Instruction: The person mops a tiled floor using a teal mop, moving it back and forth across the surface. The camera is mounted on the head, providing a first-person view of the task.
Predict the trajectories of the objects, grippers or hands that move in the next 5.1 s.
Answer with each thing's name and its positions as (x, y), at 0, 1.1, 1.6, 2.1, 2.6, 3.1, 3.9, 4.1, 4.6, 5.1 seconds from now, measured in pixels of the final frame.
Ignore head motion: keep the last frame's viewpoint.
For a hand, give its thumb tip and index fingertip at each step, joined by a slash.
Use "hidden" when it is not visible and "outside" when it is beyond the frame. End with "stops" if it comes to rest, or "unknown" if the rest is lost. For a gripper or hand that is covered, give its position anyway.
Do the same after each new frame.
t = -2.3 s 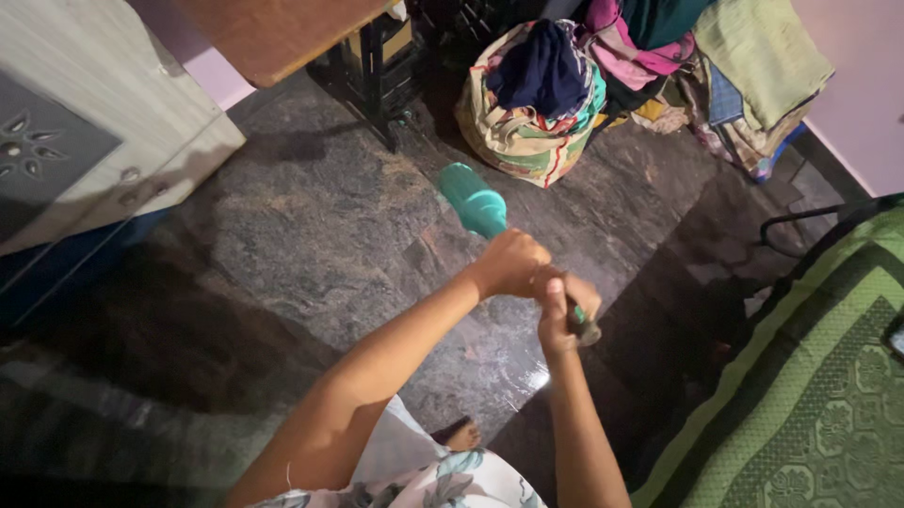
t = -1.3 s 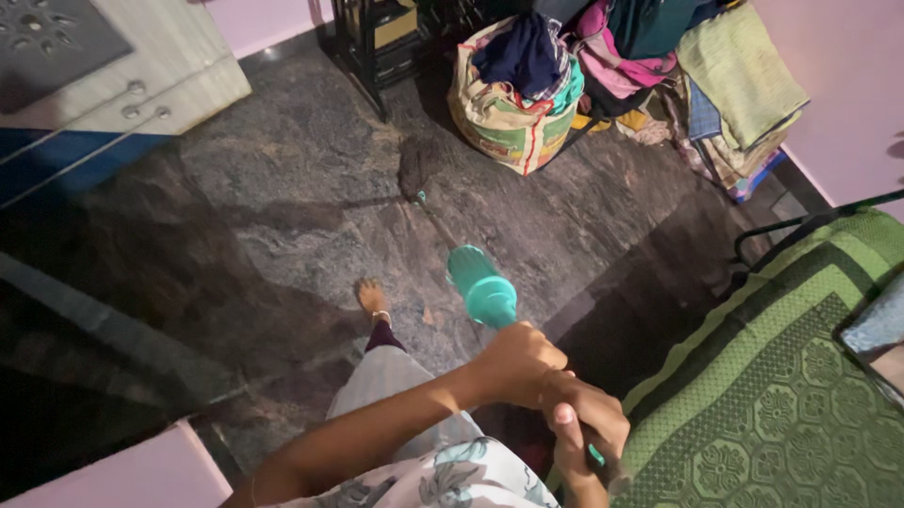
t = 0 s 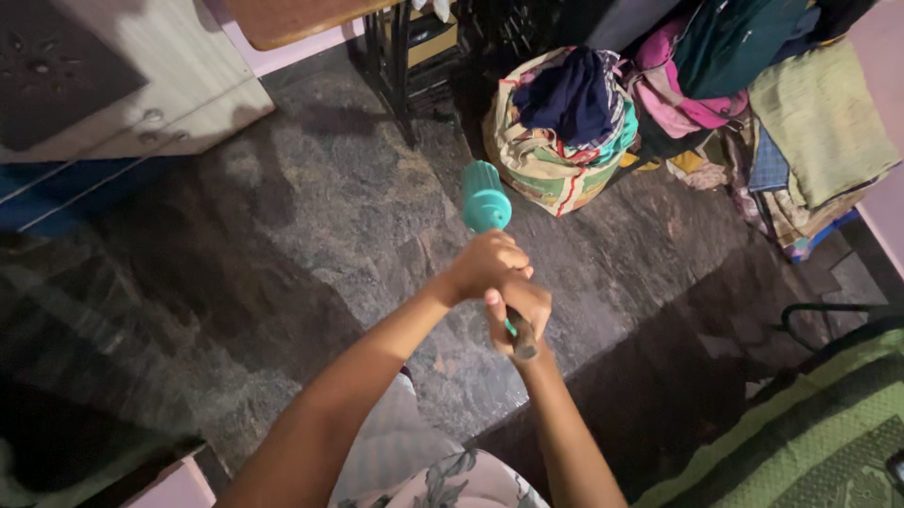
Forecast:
teal mop: (484, 200) (507, 454) (492, 318) (463, 225) (509, 476) outside (390, 316) (363, 235) (364, 230) (486, 389)
left hand: (528, 277)/(508, 276) outside (578, 406)/(550, 402) (538, 300)/(521, 297) outside outside (470, 408)/(452, 405) (434, 324)/(430, 316) (431, 311)/(426, 305) (579, 474)/(565, 463)
right hand: (491, 291)/(503, 310) outside (563, 461)/(557, 450) (510, 322)/(512, 326) outside outside (436, 458)/(443, 456) (403, 348)/(412, 355) (390, 338)/(411, 348) outside

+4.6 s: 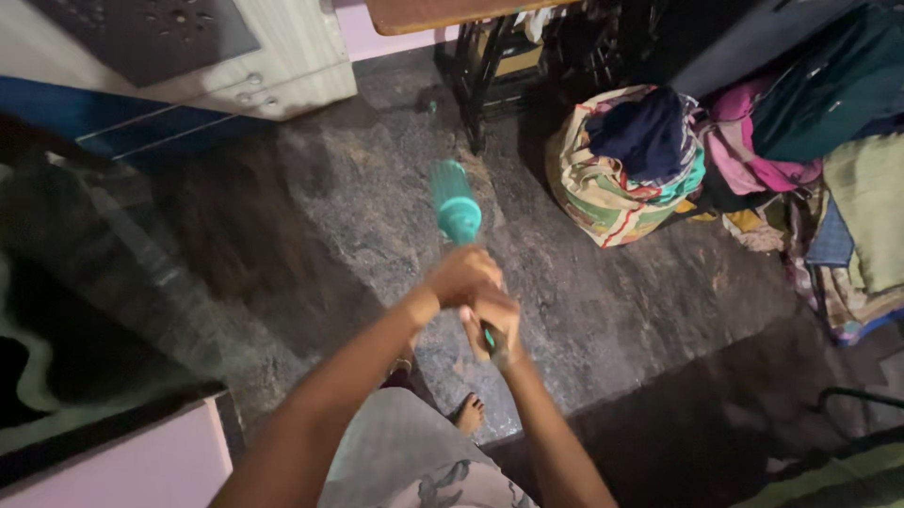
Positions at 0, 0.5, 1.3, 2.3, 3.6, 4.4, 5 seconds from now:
teal mop: (455, 205) (546, 373) (536, 244) (504, 185) (603, 229) (461, 113) (579, 277)
left hand: (494, 296)/(490, 290) (615, 481)/(602, 467) (613, 337)/(601, 327) (569, 259)/(559, 254) (755, 260)/(741, 246) (564, 162)/(550, 156) (702, 334)/(686, 324)
right hand: (464, 306)/(481, 320) outside (614, 358)/(619, 370) (550, 285)/(576, 289) (762, 302)/(753, 293) (560, 164)/(555, 161) (744, 381)/(736, 376)

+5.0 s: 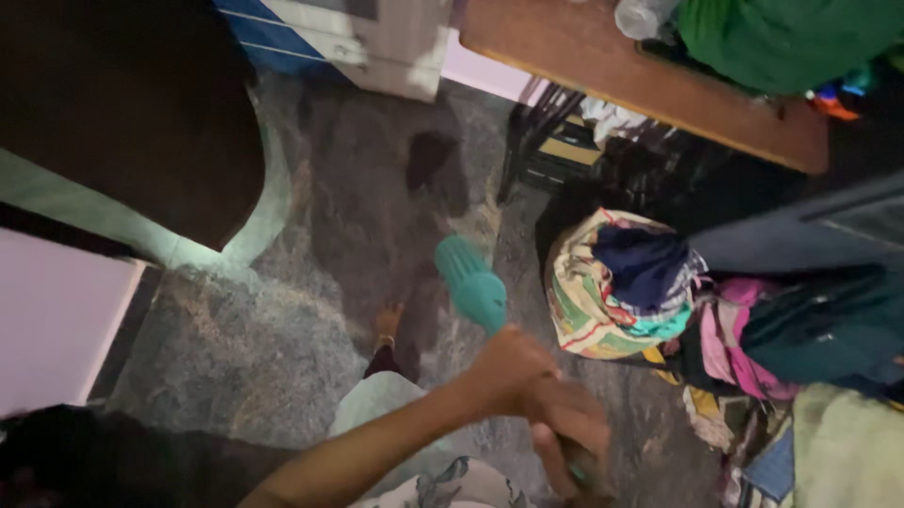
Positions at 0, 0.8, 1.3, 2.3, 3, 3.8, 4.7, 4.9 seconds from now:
teal mop: (472, 284) (492, 359) (473, 241) (439, 243) (503, 382) (431, 196) (407, 231) (452, 312)
left hand: (553, 403)/(545, 386) (587, 462)/(566, 451) (560, 332)/(547, 320) (503, 342)/(508, 324) (617, 485)/(602, 471) (528, 272)/(512, 263) (496, 322)/(490, 311) (567, 404)/(556, 398)
right hand: (542, 430)/(542, 430) outside (585, 333)/(563, 352) (492, 343)/(487, 341) outside (553, 253)/(546, 270) (498, 318)/(490, 316) (619, 442)/(598, 435)

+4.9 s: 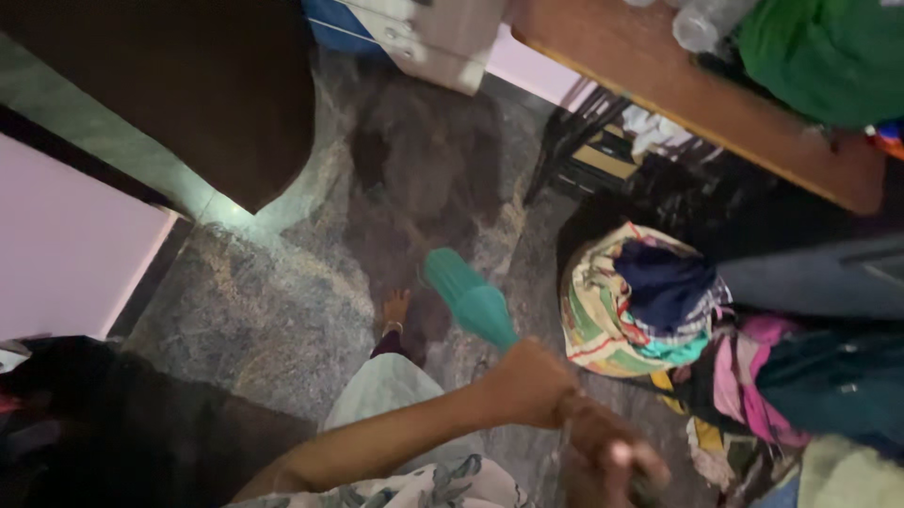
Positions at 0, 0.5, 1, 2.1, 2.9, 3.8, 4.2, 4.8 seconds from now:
teal mop: (469, 296) (461, 351) (426, 212) (356, 156) (420, 308) (197, 116) (264, 225) (329, 456)
left hand: (571, 406)/(560, 399) (562, 451)/(540, 444) (526, 292)/(516, 283) (443, 242)/(438, 234) (515, 400)/(515, 391) (294, 191)/(290, 186) (375, 290)/(368, 291) outside
right hand: (621, 446)/(600, 437) outside (575, 317)/(565, 318) (441, 239)/(447, 254) (592, 440)/(584, 451) (252, 177)/(264, 189) (324, 333)/(338, 327) outside

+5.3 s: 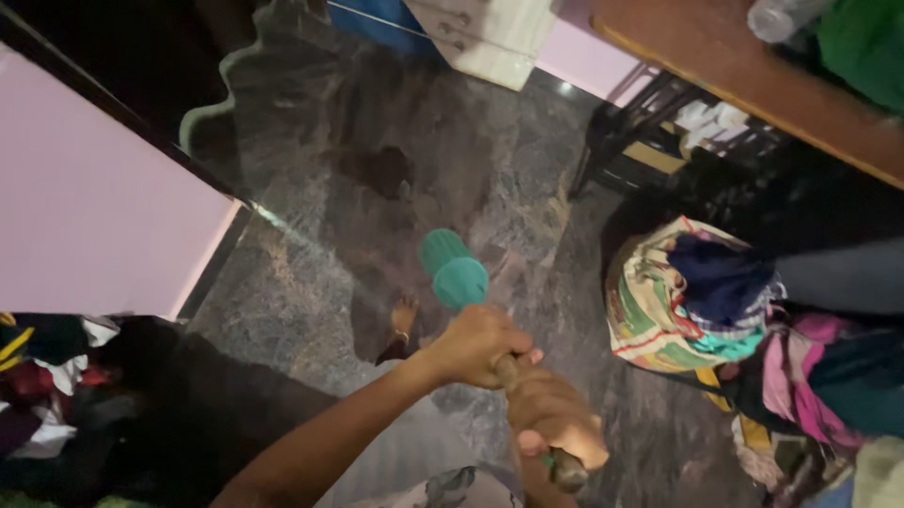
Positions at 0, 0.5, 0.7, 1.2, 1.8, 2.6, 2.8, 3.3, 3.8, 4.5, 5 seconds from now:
teal mop: (453, 270) (407, 57) (412, 43) (471, 251) (499, 395) (494, 106) (503, 106) (520, 306) (528, 390) (522, 162) (548, 165)
left hand: (537, 361)/(516, 359) (451, 137)/(437, 138) (462, 122)/(447, 125) (544, 354)/(513, 355) (536, 497)/(516, 484) (507, 193)/(493, 192) (513, 201)/(506, 196) (544, 437)/(550, 431) outside/(536, 507) (509, 264)/(499, 257) (550, 268)/(538, 261)
right hand: (518, 440)/(529, 436) (406, 147)/(428, 164) (423, 117)/(441, 131) (518, 405)/(532, 428) outside (466, 201)/(483, 212) (478, 203)/(497, 208) (550, 474)/(557, 497) outside (464, 275)/(477, 276) (515, 268)/(529, 283)

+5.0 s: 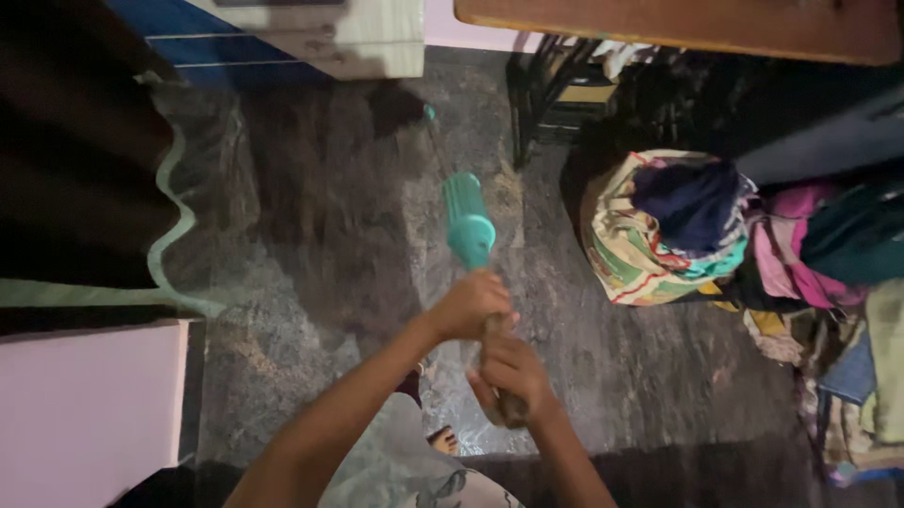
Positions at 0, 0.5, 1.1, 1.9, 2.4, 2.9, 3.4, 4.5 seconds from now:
teal mop: (468, 222) (523, 496) outside (477, 119) (518, 270) outside (542, 448) (523, 204)
left hand: (514, 322)/(499, 319) outside outside (502, 204)/(486, 205) (571, 362)/(539, 364) outside outside (535, 287)/(512, 283)
right hand: (473, 370)/(495, 383) outside outside (439, 232)/(461, 240) (515, 423)/(531, 444) outside outside (468, 313)/(487, 334)

